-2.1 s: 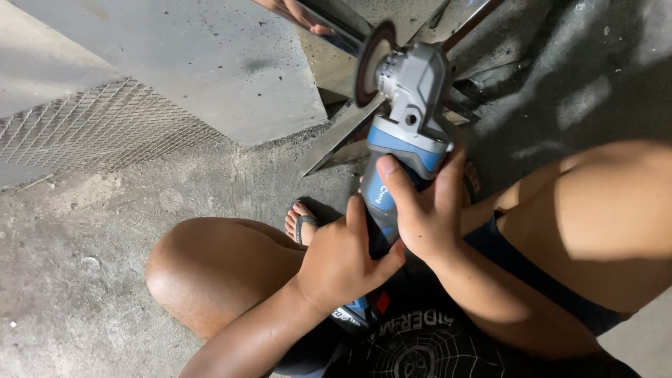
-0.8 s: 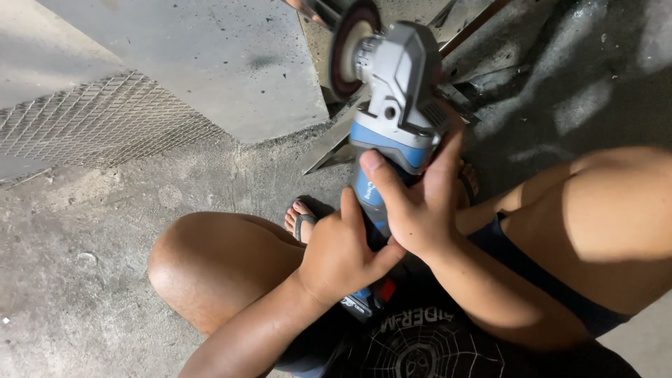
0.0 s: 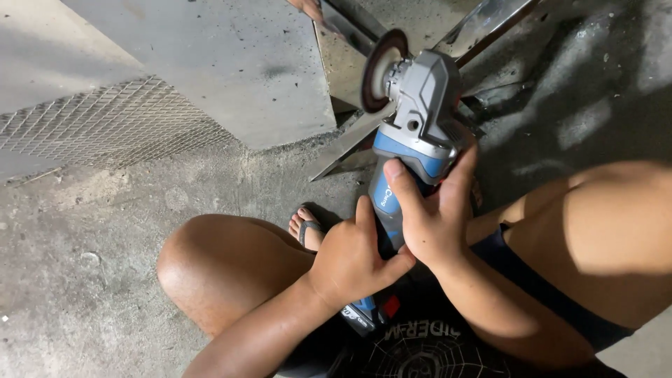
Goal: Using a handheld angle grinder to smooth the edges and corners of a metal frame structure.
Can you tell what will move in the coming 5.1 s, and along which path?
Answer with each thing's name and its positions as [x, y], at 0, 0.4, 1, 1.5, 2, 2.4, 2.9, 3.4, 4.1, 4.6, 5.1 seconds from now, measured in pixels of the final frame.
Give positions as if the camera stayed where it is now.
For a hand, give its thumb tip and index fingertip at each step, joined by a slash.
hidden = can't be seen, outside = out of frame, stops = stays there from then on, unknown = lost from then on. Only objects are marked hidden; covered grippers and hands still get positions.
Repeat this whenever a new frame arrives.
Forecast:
blue and gray cordless angle grinder: [405, 173] [376, 157] [399, 172] [401, 178] [420, 173] [421, 169] [405, 170] [363, 181] [285, 193] [341, 192] [413, 184]
left hand: [409, 251]/[368, 219] [395, 236]/[348, 193] [402, 249]/[362, 218] [407, 266]/[373, 225] [413, 266]/[396, 221] [416, 265]/[396, 218] [405, 269]/[391, 208] [384, 288]/[362, 218] [345, 308]/[313, 226] [373, 295]/[347, 224] [410, 288]/[387, 240]
right hand: [394, 170]/[439, 118] [360, 156]/[421, 80] [387, 171]/[429, 121] [425, 167]/[449, 118] [435, 170]/[480, 114] [439, 164]/[481, 109] [415, 176]/[457, 98] [362, 195]/[409, 85] [273, 209]/[307, 70] [336, 204]/[374, 96] [382, 203]/[477, 109]

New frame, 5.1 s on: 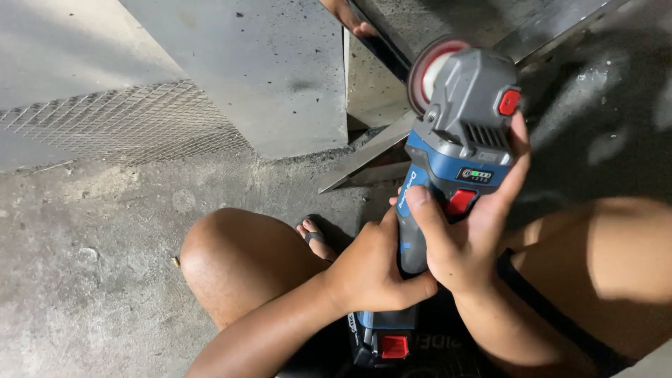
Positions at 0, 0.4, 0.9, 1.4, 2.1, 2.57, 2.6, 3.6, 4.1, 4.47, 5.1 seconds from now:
blue and gray cordless angle grinder: [443, 183] [448, 172] [428, 167] [390, 172] [384, 174] [422, 183] [424, 183] [429, 175] [452, 182] [451, 187] [442, 180]
left hand: [428, 282]/[408, 237] [445, 271]/[423, 220] [430, 272]/[416, 209] [409, 277]/[387, 215] [402, 281]/[378, 210] [424, 285]/[400, 225] [425, 284]/[401, 223] [429, 266]/[410, 207] [442, 277]/[422, 223] [440, 276]/[427, 227] [437, 269]/[422, 207]
right hand: [418, 194]/[513, 117] [422, 180]/[505, 106] [397, 177]/[491, 85] [345, 186]/[457, 63] [338, 193]/[447, 63] [389, 191]/[475, 102] [393, 190]/[479, 105] [399, 180]/[494, 103] [429, 187]/[511, 127] [427, 191]/[506, 135] [415, 186]/[502, 119]

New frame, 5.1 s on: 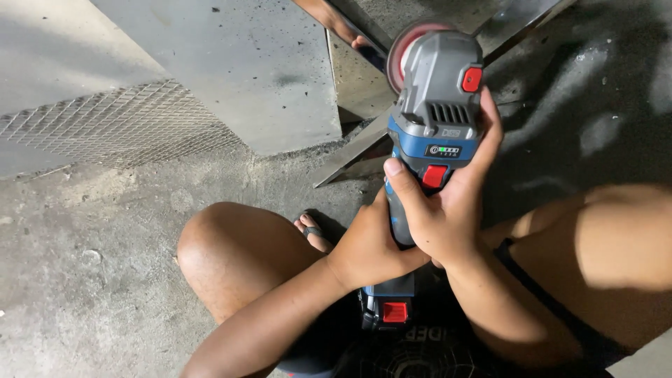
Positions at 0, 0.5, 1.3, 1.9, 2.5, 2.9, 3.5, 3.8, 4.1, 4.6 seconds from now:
blue and gray cordless angle grinder: [426, 162] [394, 162] [355, 162] [434, 157] [450, 147] [444, 149] [431, 152] stops
left hand: [427, 253]/[410, 192] [400, 249]/[382, 191] [375, 243]/[362, 184] [418, 237]/[400, 178] [434, 226]/[426, 185] [437, 223]/[432, 187] [431, 223]/[433, 191] [432, 222]/[429, 188] [431, 221]/[428, 188] [429, 227]/[429, 195]
right hand: [397, 169]/[479, 94] [354, 167]/[454, 72] [310, 174]/[409, 55] [401, 159]/[481, 86] [426, 152]/[501, 96] [418, 153]/[488, 98] [407, 155]/[477, 100] [408, 156]/[478, 99] [408, 154]/[478, 98] [406, 157]/[472, 100]

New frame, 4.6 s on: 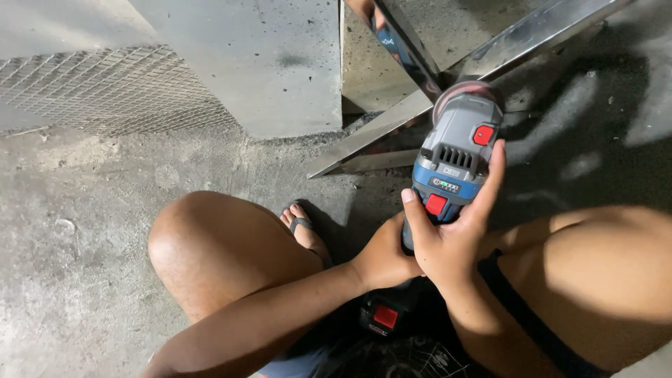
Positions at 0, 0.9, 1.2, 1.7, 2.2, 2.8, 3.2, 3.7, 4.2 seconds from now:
blue and gray cordless angle grinder: [440, 190] [440, 190] [443, 192] [460, 205] [455, 201] [434, 196] [435, 194] [437, 194] [447, 200]
left hand: [427, 268]/[430, 230] [427, 269]/[429, 231] [434, 265]/[428, 227] [424, 270]/[413, 222] [423, 260]/[419, 223] [422, 256]/[429, 228] [423, 254]/[425, 224] [428, 252]/[428, 221] [423, 257]/[410, 225]
right hand: [411, 198]/[495, 148] [410, 198]/[496, 148] [412, 198]/[501, 147] [436, 209]/[519, 173] [431, 200]/[519, 169] [413, 197]/[500, 157] [413, 196]/[500, 154] [414, 196]/[502, 154] [422, 204]/[500, 169]

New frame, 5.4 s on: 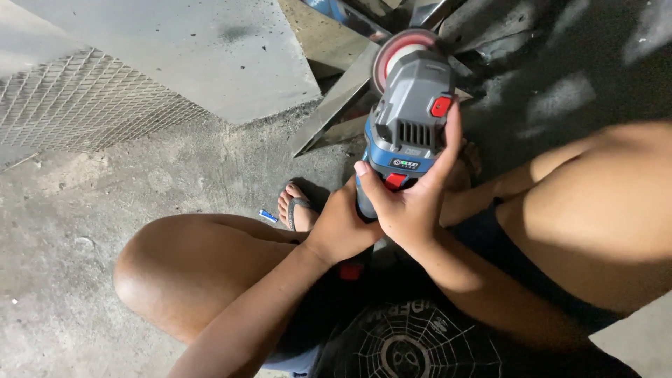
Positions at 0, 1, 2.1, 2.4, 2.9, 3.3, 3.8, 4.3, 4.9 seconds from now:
blue and gray cordless angle grinder: [397, 163] [405, 164] [402, 165] [403, 164] [406, 162] [400, 164] [411, 160] [403, 159] [401, 160]
left hand: [385, 223]/[379, 186] [390, 226]/[384, 189] [391, 226]/[384, 188] [390, 227]/[383, 187] [391, 227]/[384, 187] [390, 227]/[378, 191] [411, 230]/[386, 204] [403, 221]/[388, 194] [408, 219]/[390, 194]
right hand: [362, 168]/[450, 111] [372, 168]/[457, 113] [368, 170]/[455, 114] [368, 170]/[455, 113] [374, 169]/[458, 114] [368, 174]/[452, 112] [419, 166]/[442, 126] [407, 153]/[399, 133] [400, 154]/[393, 131]

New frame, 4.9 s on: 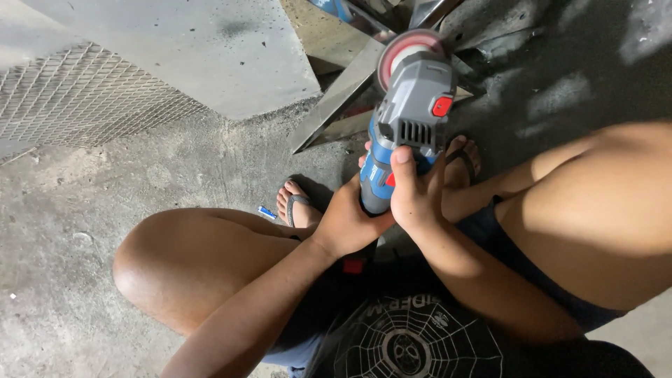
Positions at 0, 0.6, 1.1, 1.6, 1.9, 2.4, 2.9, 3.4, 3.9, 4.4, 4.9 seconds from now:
right hand: [396, 147]/[390, 125] [385, 141]/[375, 123] [394, 135]/[372, 126] [422, 137]/[376, 135] [416, 135]/[376, 133] [400, 136]/[369, 125] [403, 135]/[366, 132] [398, 138]/[369, 129] [414, 134]/[377, 129] [409, 137]/[373, 130] [399, 136]/[369, 131]

